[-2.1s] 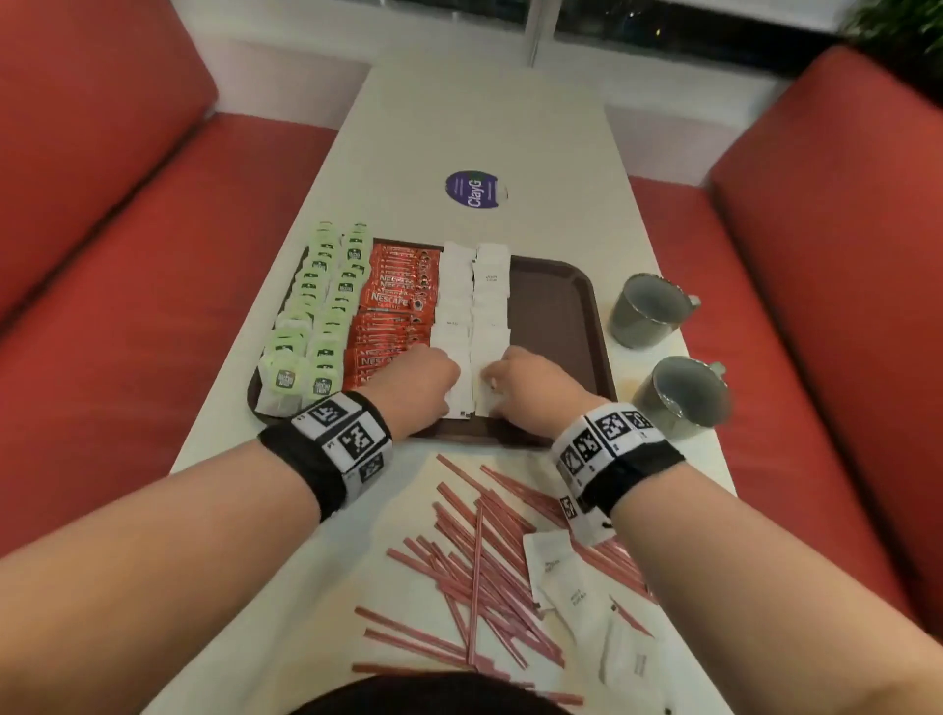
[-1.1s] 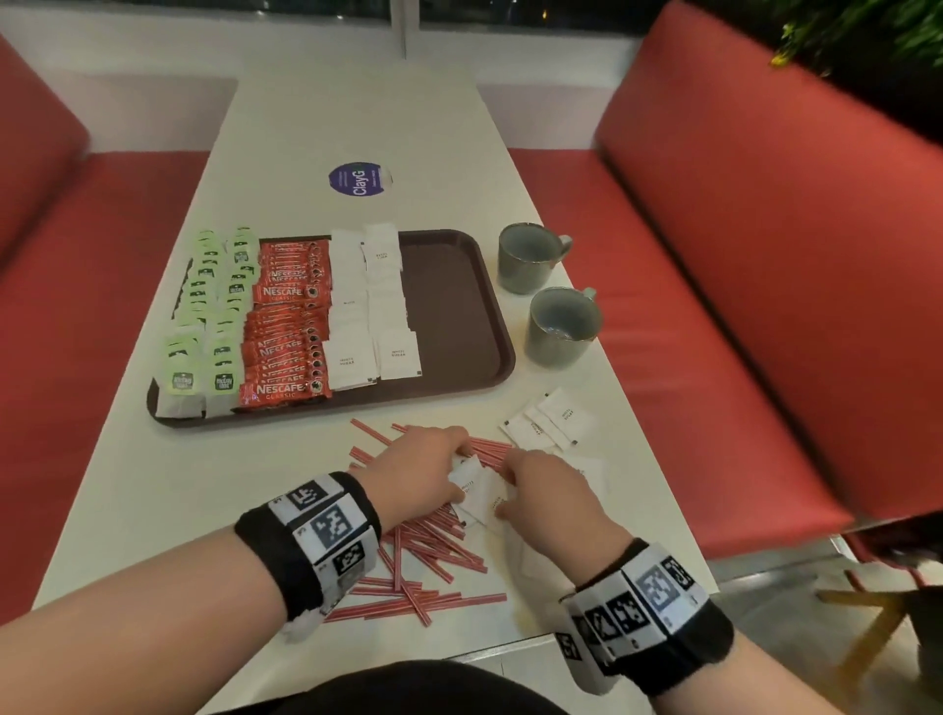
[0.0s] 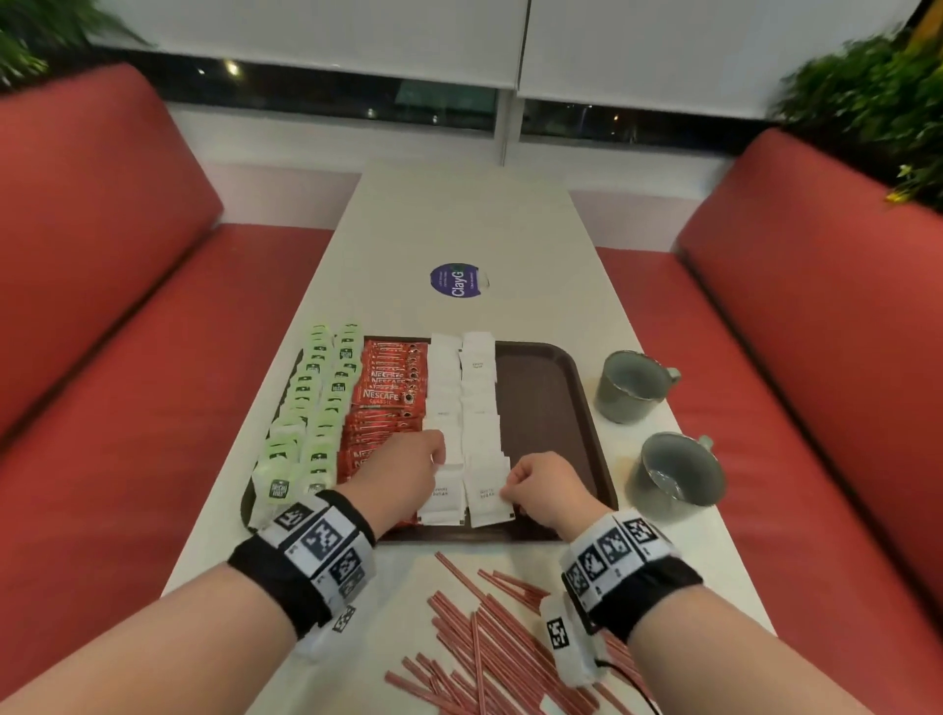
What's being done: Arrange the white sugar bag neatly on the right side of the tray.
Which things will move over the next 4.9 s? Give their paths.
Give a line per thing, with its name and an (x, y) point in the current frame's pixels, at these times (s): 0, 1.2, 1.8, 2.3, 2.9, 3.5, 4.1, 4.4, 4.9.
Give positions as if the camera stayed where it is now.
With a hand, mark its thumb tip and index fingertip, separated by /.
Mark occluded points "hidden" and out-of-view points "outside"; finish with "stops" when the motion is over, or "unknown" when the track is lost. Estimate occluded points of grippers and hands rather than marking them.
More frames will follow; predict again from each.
white sugar bag: (675, 593) (675, 593) (697, 602) (683, 597) (452, 495) (465, 506) (451, 495) stops
white sugar bag: (723, 700) (723, 700) (716, 684) (792, 696) (499, 494) (482, 506) (490, 489) stops
left hand: (418, 459)/(439, 464) (634, 593)/(632, 569) (672, 605)/(675, 560) (660, 556)/(682, 558) (440, 461)/(472, 460) (452, 502)/(461, 486) (597, 587)/(599, 546) (711, 708)/(717, 667) (639, 584)/(654, 568)
right hand: (504, 487)/(508, 489) (788, 679)/(781, 653) (684, 700)/(716, 659) (772, 694)/(774, 683) (513, 480)/(495, 476) (509, 501)/(485, 490) (753, 657)/(741, 632) outside outside

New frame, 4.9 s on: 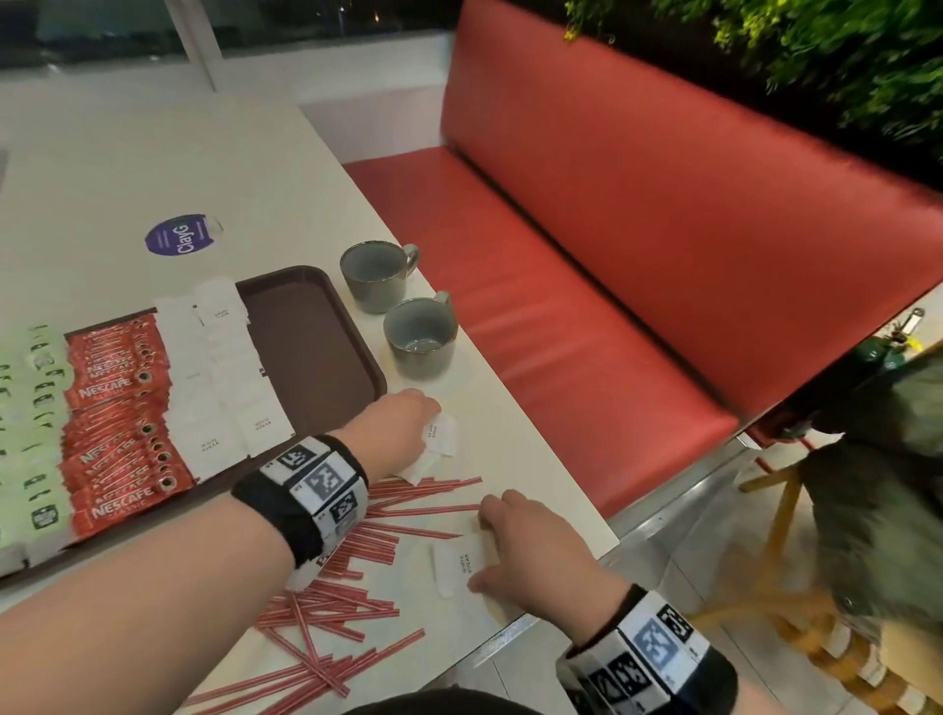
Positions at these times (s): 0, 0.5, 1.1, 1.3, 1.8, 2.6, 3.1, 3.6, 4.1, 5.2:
white sugar bag: (441, 433) (436, 432) (186, 441) (158, 448) (211, 447) (213, 451) (213, 451) (213, 451) hidden hidden
white sugar bag: (461, 565) (508, 549) (490, 564) (433, 508) (264, 428) (261, 430) (261, 430) (261, 430) hidden hidden
small stack of white sugar bags: (417, 467) (417, 467) (417, 467) (417, 467) (413, 463) (407, 457) (418, 459) (417, 412) (311, 401) (237, 441)
left hand: (415, 435)/(431, 417) (417, 419)/(424, 421) (171, 448)/(163, 463) (147, 452)/(139, 461) (181, 454)/(186, 425) (349, 443)/(353, 426) (405, 456)/(404, 439) (390, 412)/(390, 412) (284, 428)/(280, 403) (187, 461)/(181, 435)
right hand: (469, 576)/(480, 525) (542, 541)/(500, 504) (500, 544)/(502, 539) (448, 507)/(445, 497) (287, 419)/(289, 423) (414, 463)/(397, 421) (430, 469)/(409, 439) (422, 404)/(432, 396) (322, 388)/(331, 365) (261, 421)/(271, 414)

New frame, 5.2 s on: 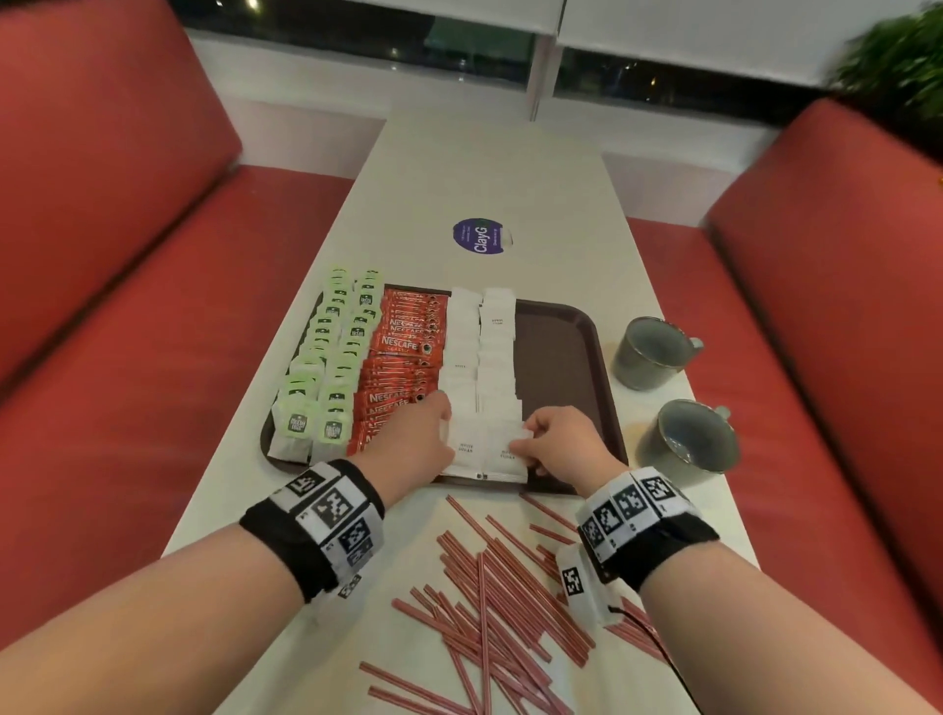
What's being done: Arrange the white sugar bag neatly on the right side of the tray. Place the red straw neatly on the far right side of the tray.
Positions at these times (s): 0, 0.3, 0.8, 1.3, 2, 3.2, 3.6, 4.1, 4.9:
large bunch of red straws: (501, 604) (501, 604) (501, 604) (501, 604) (501, 604) (496, 569) (466, 546) (459, 532) (456, 520)
left hand: (446, 446)/(449, 420) (452, 459)/(460, 422) (456, 462)/(458, 418) (441, 412)/(436, 379) (394, 419)/(390, 400) (500, 635)/(500, 581) (465, 616)/(484, 567) (467, 547)/(473, 538) (446, 544)/(465, 540)
right hand: (510, 442)/(520, 440) (500, 455)/(518, 430) (496, 432)/(520, 414) (519, 315)/(519, 314) (502, 311)/(504, 326) (490, 665)/(525, 537) (513, 600)/(508, 559) (507, 570)/(503, 547) (470, 566)/(449, 548)

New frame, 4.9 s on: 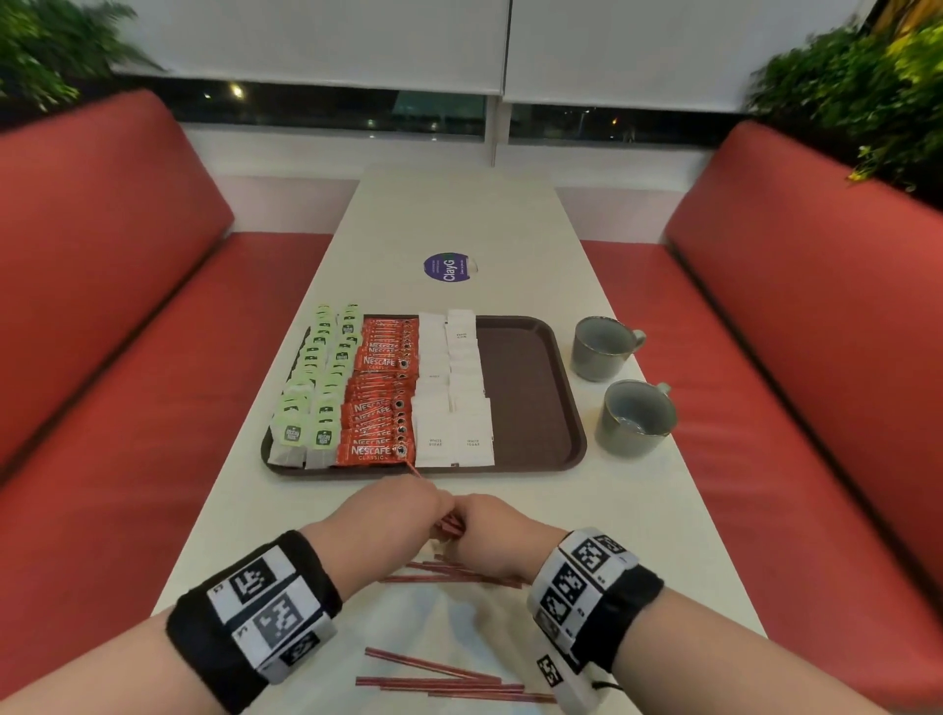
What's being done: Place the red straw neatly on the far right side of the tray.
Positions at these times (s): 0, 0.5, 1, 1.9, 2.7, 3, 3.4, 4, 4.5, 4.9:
large bunch of red straws: (448, 522) (428, 545) (454, 492) (457, 379) (450, 398) (442, 395) (516, 342) (523, 336) (530, 356) (530, 356)
left hand: (425, 518)/(443, 515) (414, 546)/(423, 523) (397, 543)/(389, 528) (467, 410)/(484, 421) (438, 418)/(461, 412) (440, 421)/(464, 421) (346, 415)/(366, 423) (298, 437)/(316, 442) (342, 481)/(352, 481) (403, 584)/(429, 551)
right hand: (448, 535)/(430, 524) (422, 557)/(427, 552) (425, 510)/(459, 516) (394, 371)/(416, 388) (390, 387)/(408, 395) (398, 376)/(397, 390) (496, 346)/(503, 351) (515, 344)/(528, 339) (487, 361)/(492, 357) (523, 615)/(533, 566)

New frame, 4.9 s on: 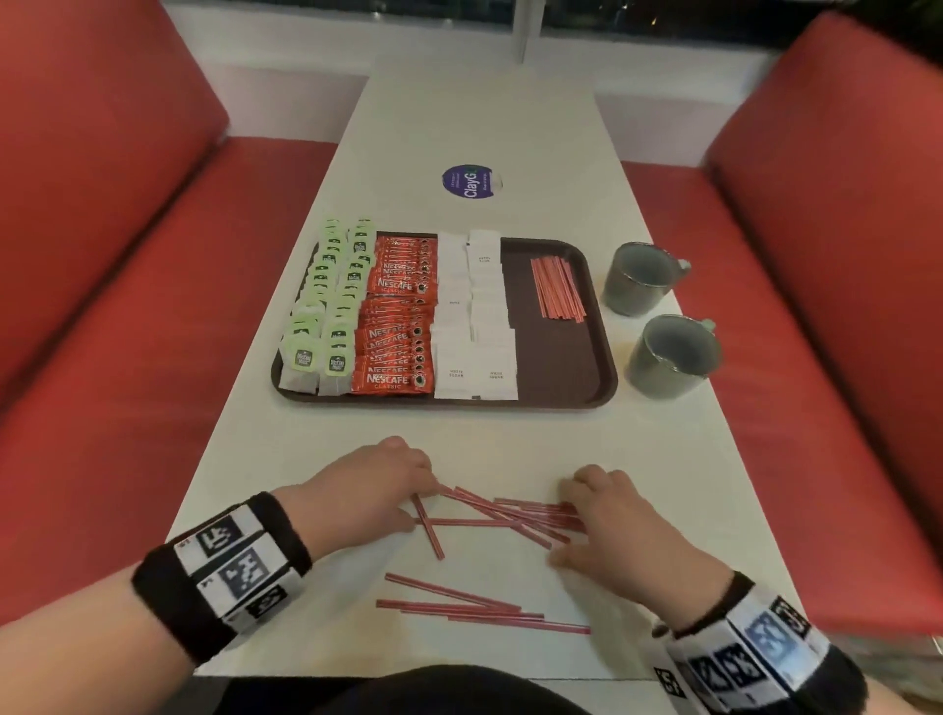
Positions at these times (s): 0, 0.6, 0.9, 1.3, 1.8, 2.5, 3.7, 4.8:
medium bunch of red straws: (508, 516) (509, 518) (541, 475) (506, 379) (556, 413) (425, 390) (449, 408) (403, 384)
few thin red straws: hidden hidden (509, 525) (509, 525) (509, 525) (479, 521) (509, 410) hidden
small bunch of red straws: (474, 609) (474, 609) (474, 609) (474, 609) (474, 609) (474, 609) (474, 609) (455, 567)
left hand: (423, 514)/(449, 483) (436, 484)/(442, 491) (417, 475)/(444, 477) (511, 362)/(513, 376) (551, 415)/(536, 398) (453, 363)/(449, 412) (510, 439)/(502, 422) (436, 362)/(438, 393)
right hand: (545, 549)/(555, 502) (576, 512)/(562, 512) (596, 491)/(587, 491) (519, 417)/(521, 432) (553, 355)/(547, 363) (491, 485)/(505, 455) (506, 397)/(521, 418) (505, 574)/(509, 580)

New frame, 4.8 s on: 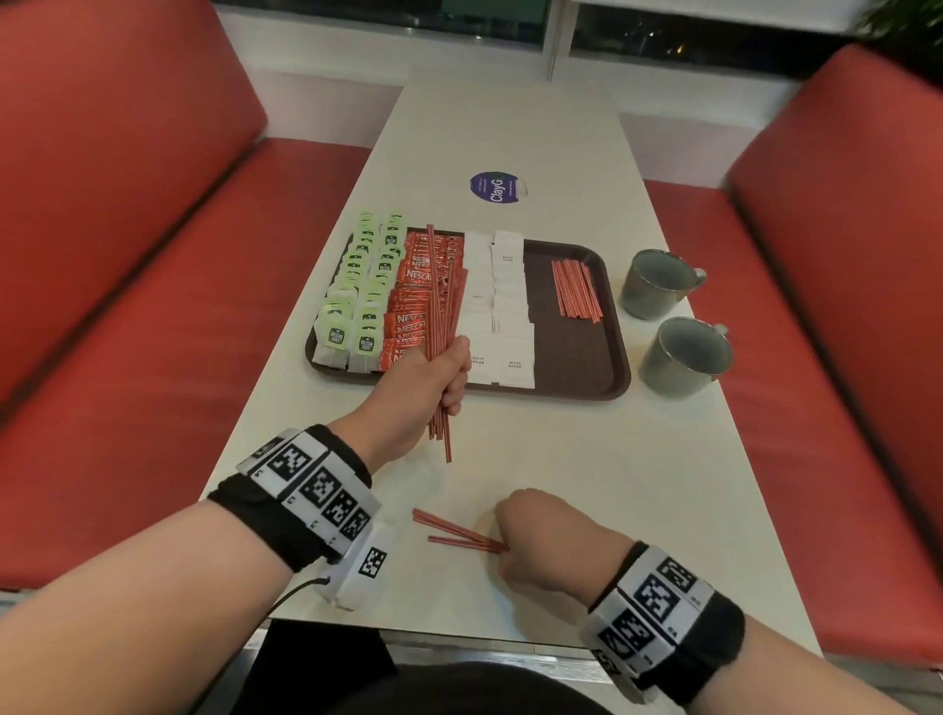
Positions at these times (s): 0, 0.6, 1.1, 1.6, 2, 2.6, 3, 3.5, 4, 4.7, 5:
medium bunch of red straws: (441, 346) (414, 353) (405, 363) (465, 403) (501, 396) (443, 379) (446, 391) (495, 401) (485, 432) (493, 423) (482, 395)
small bunch of red straws: (469, 537) (482, 522) (514, 498) (520, 477) (515, 489) (501, 476) (523, 452) (522, 435) hidden hidden hidden
left hand: (464, 340)/(465, 367) (439, 345)/(443, 372) (431, 351)/(430, 379) (489, 389)/(491, 425) (529, 385)/(544, 406) (463, 367)/(471, 388) (469, 372)/(452, 404) (533, 394)/(522, 411) (495, 446)/(498, 444) (510, 436)/(516, 434) (507, 380)/(505, 405)
right hand: (516, 546)/(520, 550) (520, 525)/(521, 529) (534, 499)/(535, 507) (562, 475)/(562, 482) (522, 445)/(530, 451) (547, 486)/(540, 494) (548, 485)/(554, 498) (513, 448)/(512, 442) (499, 475)/(501, 483) (521, 448)/(504, 449) (574, 467)/(564, 451)

